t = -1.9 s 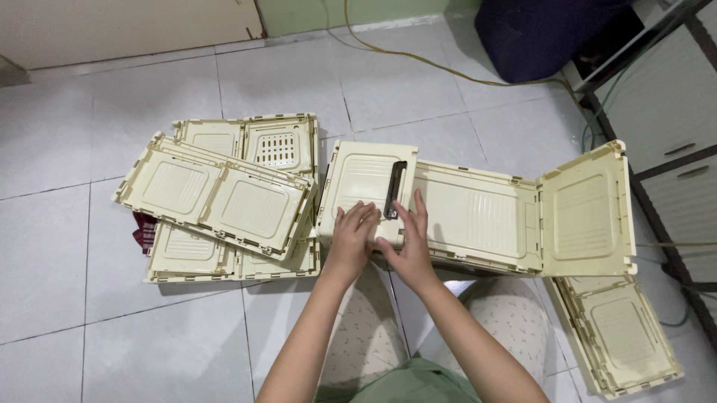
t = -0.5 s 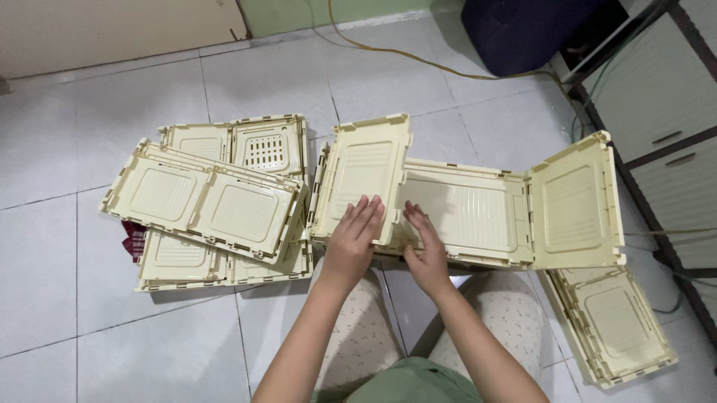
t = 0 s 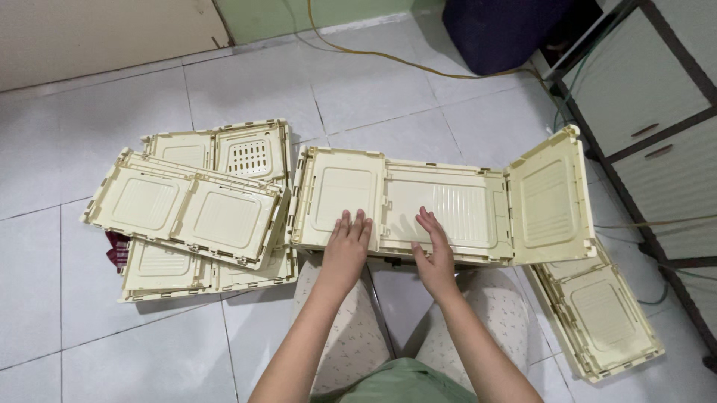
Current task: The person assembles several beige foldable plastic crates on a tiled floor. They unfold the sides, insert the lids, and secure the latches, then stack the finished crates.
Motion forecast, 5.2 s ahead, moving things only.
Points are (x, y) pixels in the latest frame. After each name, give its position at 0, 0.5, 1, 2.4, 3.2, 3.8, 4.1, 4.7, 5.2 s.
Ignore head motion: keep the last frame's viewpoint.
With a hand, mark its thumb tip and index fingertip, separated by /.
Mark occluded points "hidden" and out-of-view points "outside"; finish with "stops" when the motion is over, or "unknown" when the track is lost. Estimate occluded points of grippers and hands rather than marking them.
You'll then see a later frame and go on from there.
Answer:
beige foldable plastic crate: (409, 208) (419, 208) (395, 206) (406, 204) (394, 203) (385, 202) (384, 200) (412, 209) (411, 205)
left hand: (356, 244)/(366, 218) (426, 239)/(435, 215) (469, 228)/(466, 216) (450, 214)/(449, 197) (414, 197)/(401, 163) (469, 244)/(471, 216) (470, 242)/(469, 214) (405, 208)/(399, 189) (292, 204)/(296, 196)
right hand: (414, 243)/(416, 215) (543, 258)/(585, 262) (480, 257)/(501, 225) (477, 255)/(521, 217) (491, 246)/(507, 224) (497, 225)/(492, 224) (481, 240)/(480, 233) (459, 233)/(466, 216) (385, 242)/(378, 232)

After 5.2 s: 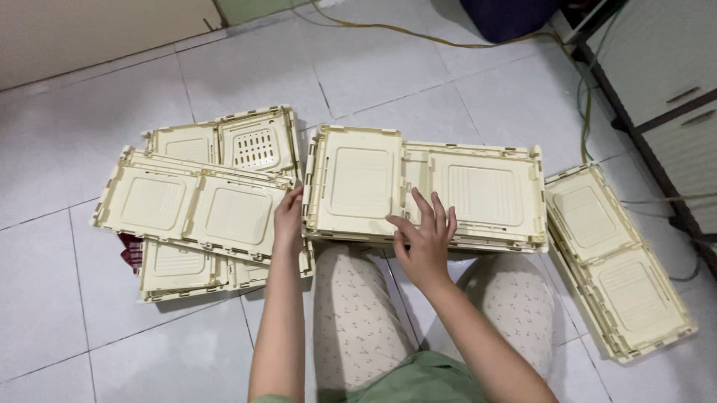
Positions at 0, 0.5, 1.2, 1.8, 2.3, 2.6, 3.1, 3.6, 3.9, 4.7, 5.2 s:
beige foldable plastic crate: (423, 193) (433, 195) (424, 200) (421, 196) (417, 197) (432, 195) (575, 253) (667, 343) (618, 328) (579, 321) (587, 304)
folded beige plastic crate: (611, 263) (611, 263) (611, 263) (611, 263) (611, 263) (611, 263) (611, 263) (611, 263) (611, 263) (611, 263) (670, 253)
left hand: (300, 195)/(304, 186) (312, 208)/(316, 196) (304, 187)/(305, 180) (323, 195)/(295, 179) (320, 202)/(294, 163) (328, 202)/(308, 156) (464, 218)/(452, 163) (593, 265)/(587, 212) (571, 255)/(562, 218) (548, 246)/(530, 219) (551, 239)/(542, 213)
right hand: (397, 233)/(389, 222) (373, 252)/(366, 237) (535, 195)/(551, 178) (530, 222)/(539, 194) (529, 229)/(544, 195) (552, 235)/(574, 199) (689, 344)/outside outside outside outside (616, 394)/(648, 397)

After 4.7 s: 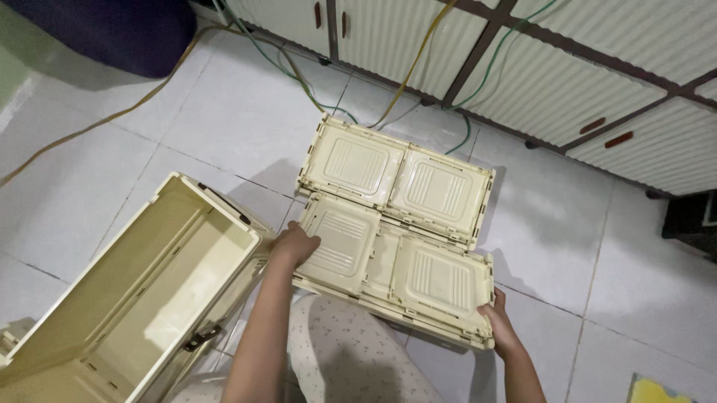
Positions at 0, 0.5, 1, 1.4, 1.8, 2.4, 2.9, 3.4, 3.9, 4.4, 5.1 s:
beige foldable plastic crate: (394, 269) (394, 244) (393, 237) (379, 229) stops
beige foldable crate with tinted doors: (140, 293) (140, 293) (140, 293) (140, 293) (167, 295) (177, 296) (180, 304) (184, 289) (211, 258) (221, 249) (245, 239)
folded beige plastic crate: (397, 179) (401, 158) (392, 147) stops
left hand: (317, 241)/(292, 225) (322, 225)/(299, 208) (320, 221)/(296, 194) (273, 238)/(265, 206) (185, 325)/(175, 315) (211, 308)/(202, 291) (253, 279)/(254, 270) (222, 293)/(207, 275) outside outside outside
right hand: (480, 307)/(490, 288) (469, 284)/(488, 260) (465, 264)/(490, 251) (326, 239)/(333, 209) (214, 277)/(205, 264) (237, 242)/(242, 241) (244, 258)/(256, 266) (250, 266)/(256, 238) outside/(114, 394) outside outside

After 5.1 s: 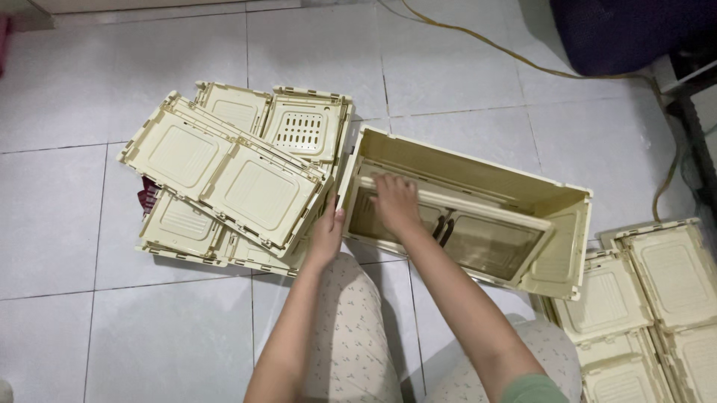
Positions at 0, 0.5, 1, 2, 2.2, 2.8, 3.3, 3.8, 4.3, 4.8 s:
beige foldable crate with tinted doors: (462, 213) (453, 218) (450, 214) (458, 210) (451, 207) (446, 210) (462, 209) (471, 218) (478, 231) (471, 240)
left hand: (341, 209)/(332, 190) (383, 220)/(389, 209) (408, 270)/(407, 265) (431, 259)/(435, 257) (451, 263)/(454, 256) (457, 267)/(452, 260) (453, 258)/(466, 248) (428, 233)/(437, 222) (446, 235)/(458, 216) (444, 232)/(476, 224)
right hand: (371, 196)/(373, 174) (434, 224)/(446, 203) (424, 232)/(444, 223) (449, 230)/(460, 212) (452, 232)/(463, 213) (478, 270)/(510, 259) (484, 257)/(484, 237) (511, 246)/(504, 242) (529, 257)/(532, 251) (531, 251)/(535, 240)

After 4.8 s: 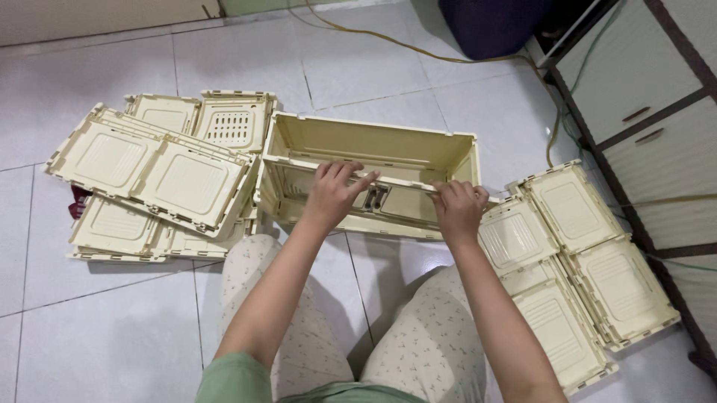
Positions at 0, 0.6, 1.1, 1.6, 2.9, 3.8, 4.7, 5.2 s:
left hand: (352, 184)/(376, 172) (349, 173)/(365, 165) (367, 191)/(371, 178) (343, 182)/(345, 164) (281, 158)/(283, 127) (302, 158)/(303, 144) (411, 152)/(406, 146) (458, 157)/(452, 156)
right hand: (433, 196)/(433, 185) (391, 206)/(402, 182) (372, 219)/(378, 194) (363, 176)/(372, 149) (308, 148)/(306, 146) (401, 151)/(391, 137) (464, 150)/(466, 139) (468, 147)/(466, 142)

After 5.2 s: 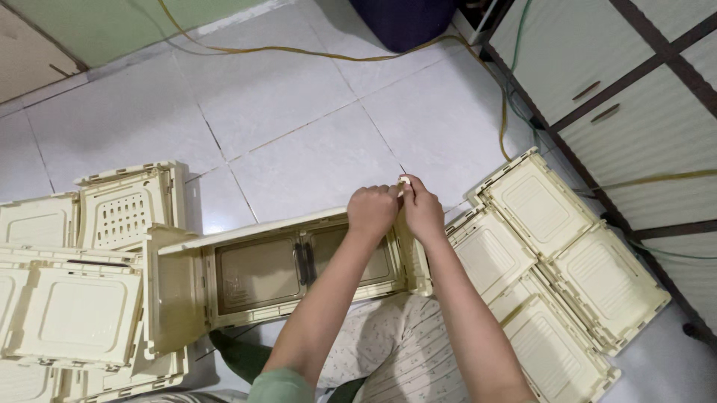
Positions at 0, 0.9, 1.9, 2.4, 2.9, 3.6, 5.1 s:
beige foldable crate with tinted doors: (294, 269) (308, 263) (330, 257) (315, 259) (304, 268) (304, 256) (321, 266)
left hand: (399, 197)/(392, 197) (345, 263)/(345, 245) (303, 270)/(283, 247) (225, 256)/(224, 223) (214, 265)/(209, 255) (240, 296)/(242, 293) (259, 300)/(237, 269)
right hand: (406, 184)/(404, 175) (357, 236)/(378, 215) (377, 234)/(400, 216) (403, 225)/(407, 220) (441, 212)/(416, 204) (381, 263)/(378, 252) (284, 284)/(289, 248)

